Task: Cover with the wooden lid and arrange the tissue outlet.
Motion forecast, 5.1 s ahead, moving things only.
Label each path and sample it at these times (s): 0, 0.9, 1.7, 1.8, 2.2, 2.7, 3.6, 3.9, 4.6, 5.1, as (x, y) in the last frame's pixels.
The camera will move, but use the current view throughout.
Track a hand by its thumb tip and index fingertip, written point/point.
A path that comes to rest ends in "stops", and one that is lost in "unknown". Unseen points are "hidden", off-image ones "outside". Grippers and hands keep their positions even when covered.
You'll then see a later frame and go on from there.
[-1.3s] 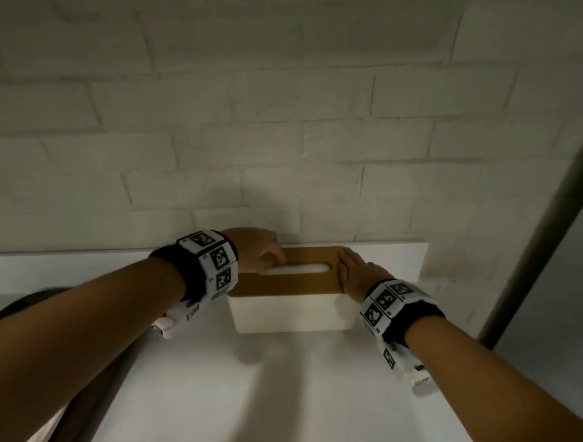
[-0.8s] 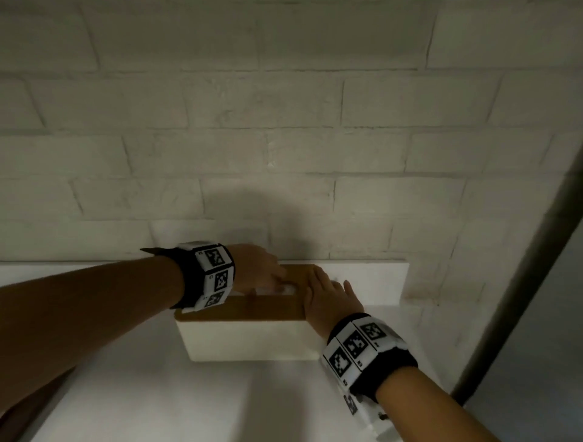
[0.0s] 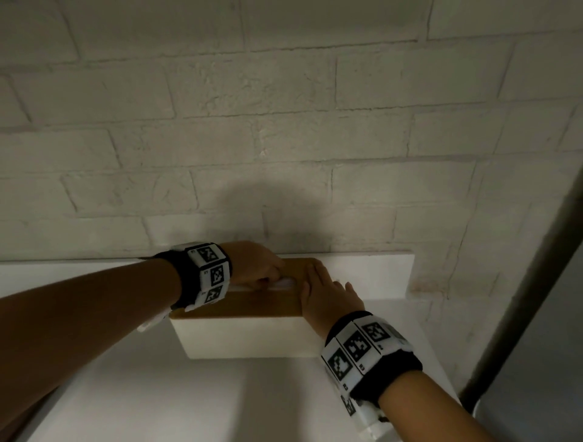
white tissue: (271, 285) (263, 281) (271, 281) (268, 280) (254, 280) (250, 283) (256, 278) (250, 279) (246, 277) (248, 274)
left hand: (274, 283)/(275, 281) (268, 268)/(258, 274) (261, 271)/(254, 274) (259, 267)/(254, 271) (252, 267)/(252, 265) (250, 266)/(248, 259) (251, 279)/(248, 270) (229, 278)/(240, 269) (217, 275)/(218, 274) (216, 280)/(213, 273)
right hand: (301, 282)/(305, 263) (272, 273)/(282, 266) (274, 267)/(279, 261) (276, 273)/(277, 262) (252, 278)/(260, 274) (256, 271)/(265, 273) (260, 270)/(262, 264) (257, 274)/(263, 261) (276, 269)/(277, 265) (263, 283)/(279, 263)

